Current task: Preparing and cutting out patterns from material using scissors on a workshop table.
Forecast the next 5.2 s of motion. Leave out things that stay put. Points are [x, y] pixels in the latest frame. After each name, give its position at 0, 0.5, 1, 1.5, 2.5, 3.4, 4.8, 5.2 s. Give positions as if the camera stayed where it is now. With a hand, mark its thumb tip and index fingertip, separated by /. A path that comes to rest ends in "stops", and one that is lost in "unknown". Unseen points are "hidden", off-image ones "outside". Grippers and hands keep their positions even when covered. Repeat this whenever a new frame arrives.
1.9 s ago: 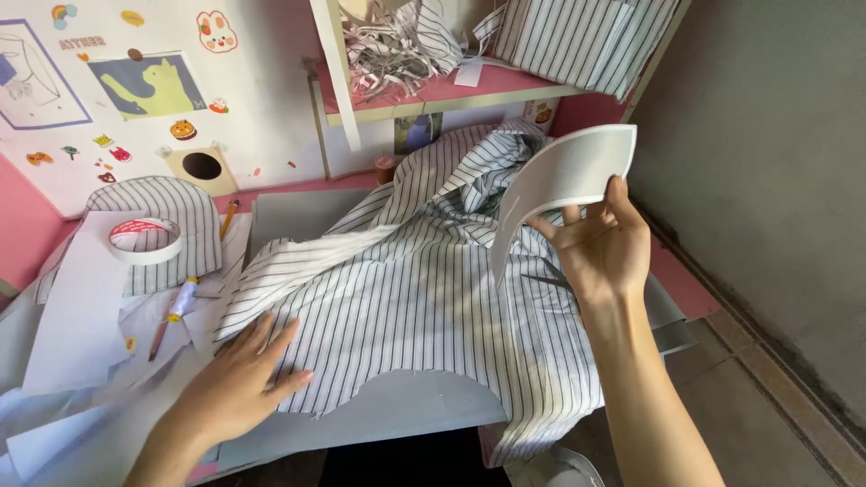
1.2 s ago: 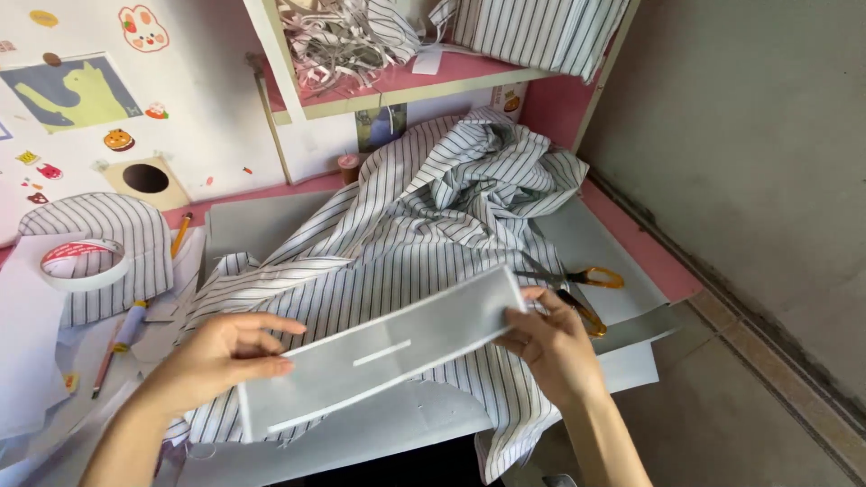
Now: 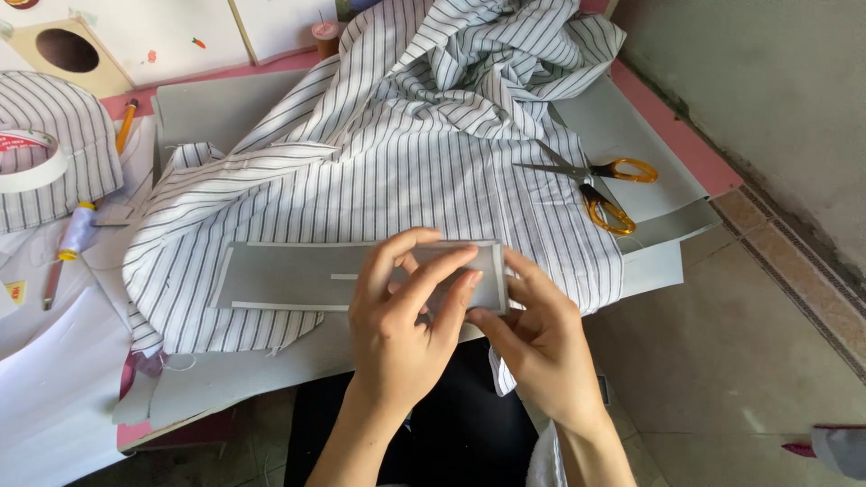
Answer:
gray rectangular fabric piece: [355, 276] [367, 283] [360, 288] [361, 285] [389, 295] [416, 301] stops
long white tape backing strip: [359, 243] [377, 257] [368, 262] [370, 259] [390, 264] [426, 272] stops
short white tape backing strip: [345, 276] [365, 287] [365, 293] [364, 289] [372, 296] [401, 303] hidden hidden
long white tape backing strip: [338, 308] [348, 317] [346, 320] [343, 316] [355, 327] [384, 335] stops
left hand: [471, 272]/[472, 251] [489, 315]/[499, 305] [477, 328]/[483, 315] [473, 323]/[481, 308] [520, 273]/[504, 297] [537, 299]/[533, 298] [511, 305]/[514, 311] [515, 307]/[523, 314]
right hand: [473, 315]/[487, 248] [501, 323]/[561, 304] [495, 332]/[545, 319] [492, 331]/[536, 318] [561, 329]/[576, 308] [548, 308]/[594, 295] [530, 320]/[572, 296] [547, 312]/[578, 295]

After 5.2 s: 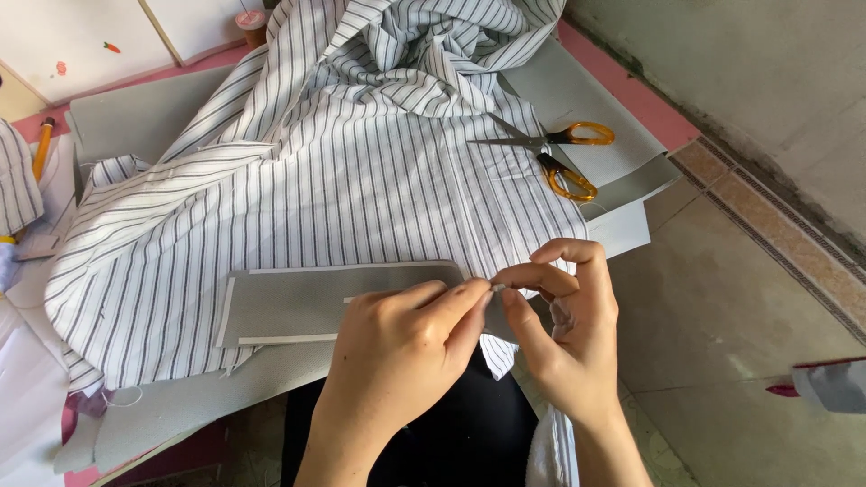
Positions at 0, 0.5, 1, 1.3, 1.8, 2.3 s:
gray rectangular fabric piece: [365, 295] [372, 300] [369, 300] [366, 300] [367, 302] [387, 298]
long white tape backing strip: [376, 264] [376, 266] [377, 265] [374, 266] [374, 268] [390, 248]
short white tape backing strip: hidden [372, 300] [351, 301] [348, 302] [366, 301] [382, 301]
long white tape backing strip: [329, 337] [348, 336] [339, 339] [337, 340] [337, 340] [395, 333]
left hand: [474, 291]/[482, 297] [487, 300]/[488, 291] [489, 301]/[501, 299] [487, 304]/[496, 299] [479, 300]/[490, 310] [353, 249]/[365, 245]
right hand: [509, 291]/[537, 269] [518, 289]/[564, 268] [510, 304]/[543, 264] [504, 309]/[535, 267] [504, 306]/[533, 266] [546, 236]/[572, 219]

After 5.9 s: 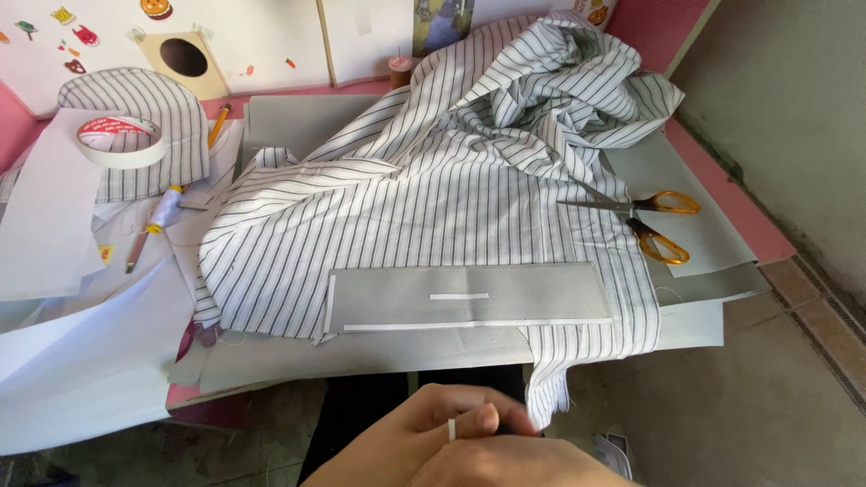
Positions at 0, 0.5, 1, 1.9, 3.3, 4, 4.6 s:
long white tape backing strip: [452, 429] [447, 418] [443, 410] [282, 349] [315, 382] [314, 374] [314, 382]
left hand: [500, 410]/[499, 452] [486, 397]/[504, 426] [467, 389]/[481, 401] [319, 318]/[329, 310] [325, 321]/[300, 341] [323, 317]/[291, 336] [319, 317]/[304, 331]

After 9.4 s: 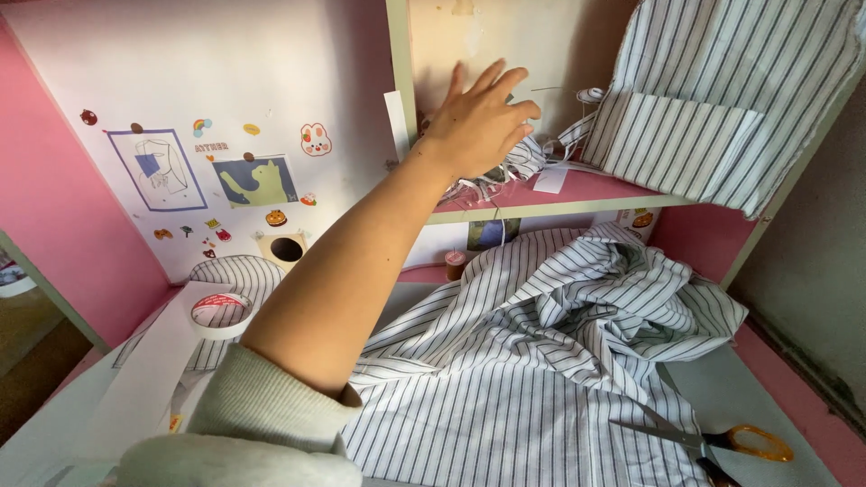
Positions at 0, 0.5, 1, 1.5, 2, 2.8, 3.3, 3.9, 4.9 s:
left hand: [527, 128]/[532, 116] [519, 266]/[509, 292] outside outside outside outside outside outside outside

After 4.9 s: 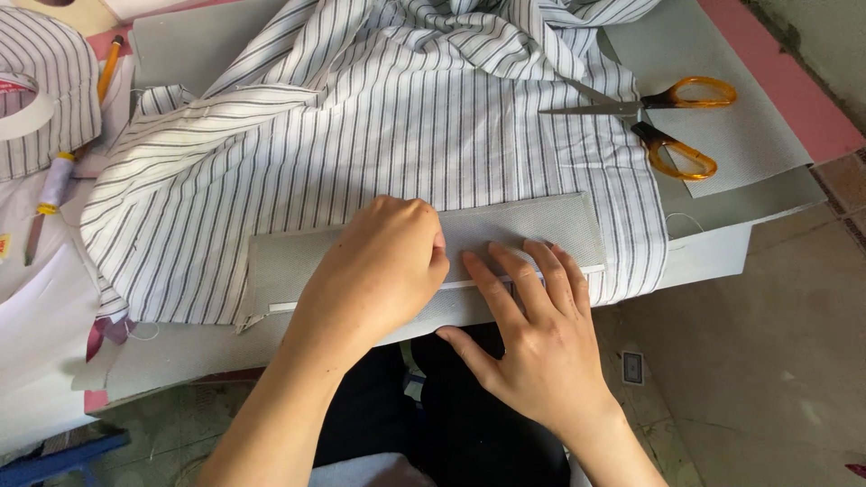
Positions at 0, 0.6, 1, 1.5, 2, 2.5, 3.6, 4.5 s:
gray rectangular fabric piece: [425, 253] [425, 253] [425, 253] [425, 253] [425, 253] [426, 254] [442, 246] [399, 235]
short white tape backing strip: hidden [365, 224] [200, 234] hidden hidden hidden hidden hidden
long white tape backing strip: [449, 285] [449, 285] [449, 285] [449, 285] [449, 285] [456, 284] [341, 247] [428, 55]
left hand: [427, 251]/[413, 282] [343, 216]/[349, 224] [225, 223]/[209, 206] [274, 309]/[285, 301] [560, 285]/[564, 277] [596, 269]/[594, 266] [214, 195]/[216, 191] outside
right hand: [440, 329]/[471, 259] [440, 332]/[473, 259] [442, 336]/[471, 262] [443, 337]/[464, 297] [628, 278]/[608, 281] [615, 272]/[606, 271] [613, 269]/[603, 277] unknown

